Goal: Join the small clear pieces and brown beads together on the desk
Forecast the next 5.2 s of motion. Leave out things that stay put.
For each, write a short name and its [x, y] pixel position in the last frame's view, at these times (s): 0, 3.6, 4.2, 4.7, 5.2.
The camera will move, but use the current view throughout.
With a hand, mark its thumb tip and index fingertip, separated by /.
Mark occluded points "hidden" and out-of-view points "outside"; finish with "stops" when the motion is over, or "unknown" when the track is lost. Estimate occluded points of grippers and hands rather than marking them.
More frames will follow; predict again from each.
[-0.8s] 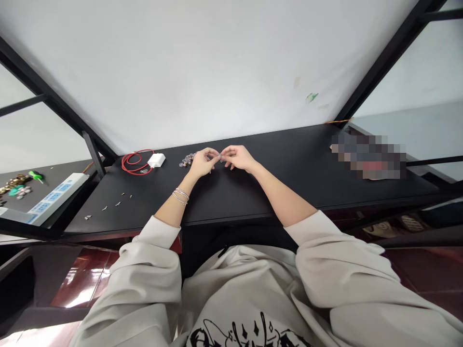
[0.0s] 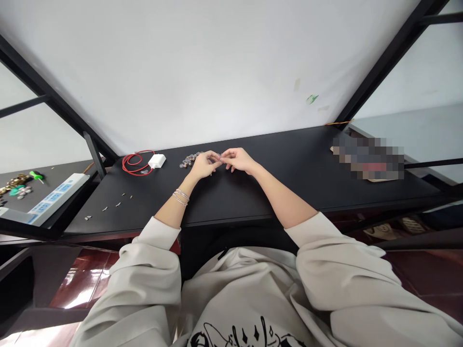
left hand: [224, 163]/[219, 160] [203, 164]/[203, 161] [205, 161]/[203, 159] [209, 162]/[208, 162] [208, 159]/[210, 159]
right hand: [219, 160]/[221, 159] [215, 161]/[212, 161] [233, 148]/[235, 147] [228, 158]/[226, 155] [229, 159]/[228, 153]

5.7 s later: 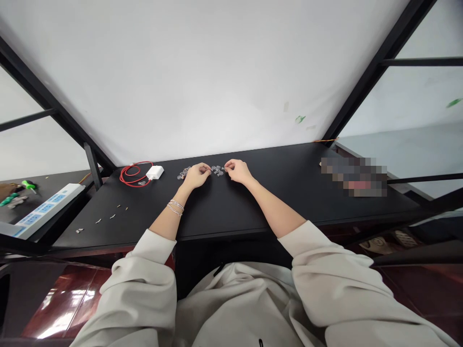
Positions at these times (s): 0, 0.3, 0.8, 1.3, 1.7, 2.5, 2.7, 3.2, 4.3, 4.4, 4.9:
small brown bead: hidden hidden hidden hidden hidden hidden hidden [219, 170] [241, 167] stops
left hand: [209, 172]/[210, 171] [214, 171]/[208, 171] [218, 170]/[212, 173] [218, 174]/[212, 178] [217, 174]/[214, 177] [220, 173]/[216, 173] [220, 173]/[217, 173] [220, 171]/[217, 173] [212, 173]/[209, 170] stops
right hand: [228, 169]/[224, 168] [227, 167]/[225, 166] [214, 175]/[214, 173] [216, 178]/[215, 177] [216, 177]/[216, 176] [216, 173]/[216, 171] [215, 174]/[217, 171] [214, 173]/[217, 173] [243, 170]/[240, 167] [244, 170]/[239, 167] [248, 168]/[241, 161]

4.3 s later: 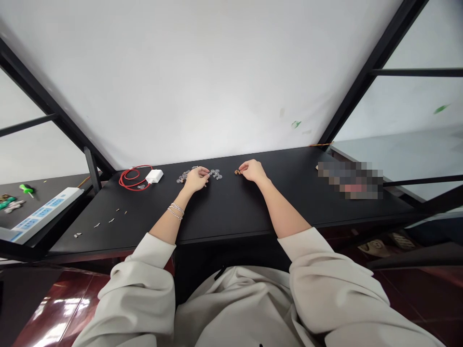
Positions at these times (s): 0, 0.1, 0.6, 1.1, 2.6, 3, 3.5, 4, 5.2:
small clear piece: hidden hidden hidden hidden hidden hidden hidden [202, 173] [219, 172]
left hand: [212, 177]/[208, 174] [212, 176]/[209, 174] [211, 178]/[210, 176] [200, 170]/[200, 164] [205, 174]/[210, 169] [203, 174]/[211, 170] [205, 174]/[213, 171] [201, 174]/[202, 171] [220, 174]/[219, 173]
right hand: [242, 173]/[239, 171] [243, 173]/[238, 170] [247, 172]/[240, 165] [246, 172]/[239, 164] [239, 172]/[231, 166] [238, 172]/[231, 166] [238, 172]/[230, 166] [237, 172]/[230, 166] [219, 173]/[219, 178]

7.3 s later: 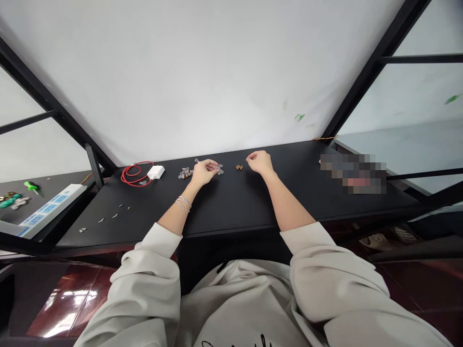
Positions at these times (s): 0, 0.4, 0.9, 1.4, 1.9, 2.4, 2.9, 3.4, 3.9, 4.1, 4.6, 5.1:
small brown bead: [247, 159] [243, 167] hidden hidden hidden hidden hidden hidden hidden hidden hidden hidden
left hand: [219, 171]/[217, 166] [219, 172]/[218, 167] [223, 173]/[222, 168] [225, 177]/[227, 172] [224, 177]/[221, 170] [225, 175]/[221, 168] [207, 172]/[209, 166] [206, 173]/[206, 170] [202, 166]/[201, 158] [207, 165]/[202, 157] [201, 166]/[202, 162] [215, 164]/[216, 160]
right hand: [248, 160]/[247, 160] [244, 170]/[243, 168] [222, 167]/[224, 167] [223, 159]/[221, 167] [221, 163]/[219, 168] [217, 171]/[221, 168] [224, 162]/[224, 164] [224, 163]/[224, 165] [223, 164]/[224, 166] [223, 164]/[224, 166] [223, 166]/[224, 167] [220, 166]/[222, 167]

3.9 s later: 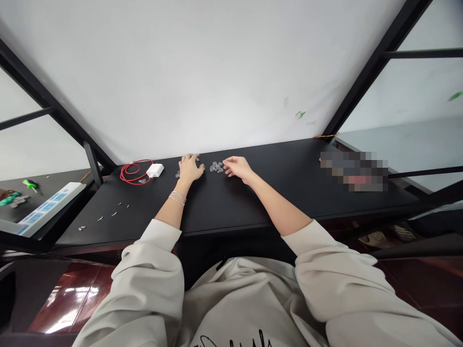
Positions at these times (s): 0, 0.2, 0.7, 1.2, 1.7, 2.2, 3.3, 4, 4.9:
small clear piece: hidden hidden hidden [212, 161] [217, 163] [223, 164] [218, 161] stops
small brown bead: hidden hidden hidden hidden hidden [225, 163] [228, 161] [247, 155] [242, 164]
left hand: [202, 164]/[200, 156] [206, 163]/[202, 155] [200, 164]/[202, 160] [214, 162]/[215, 158] [218, 164]/[220, 161] stops
right hand: [223, 162]/[224, 164] [223, 162]/[223, 164] [223, 164]/[223, 165] [219, 164]/[221, 165] [221, 164]/[222, 165] [225, 159]/[225, 166] [226, 152]/[227, 161] [247, 150]/[248, 148] [246, 167]/[241, 164]

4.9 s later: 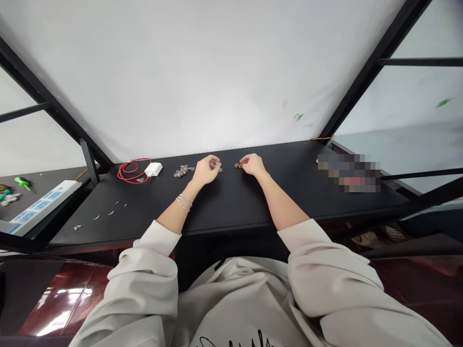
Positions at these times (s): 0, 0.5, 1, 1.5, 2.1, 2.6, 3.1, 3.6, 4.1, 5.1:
small clear piece: [216, 163] [216, 163] [219, 162] [219, 163] [222, 181] [220, 176] [221, 176] [222, 167] [221, 160] [218, 168]
left hand: [219, 165]/[219, 163] [218, 168]/[219, 162] [220, 166]/[218, 163] [221, 168]/[218, 164] [220, 171]/[222, 170] [217, 174]/[220, 173] [216, 177]/[222, 175] [223, 170]/[221, 168] [223, 159]/[223, 164] [220, 169]/[218, 171]
right hand: [244, 167]/[239, 164] [244, 167]/[238, 164] [222, 167]/[218, 163] [221, 162]/[221, 165] [220, 166]/[220, 168] [218, 178]/[220, 173] [223, 180]/[221, 174] [223, 171]/[222, 166] [221, 162]/[221, 162] [225, 154]/[226, 155]

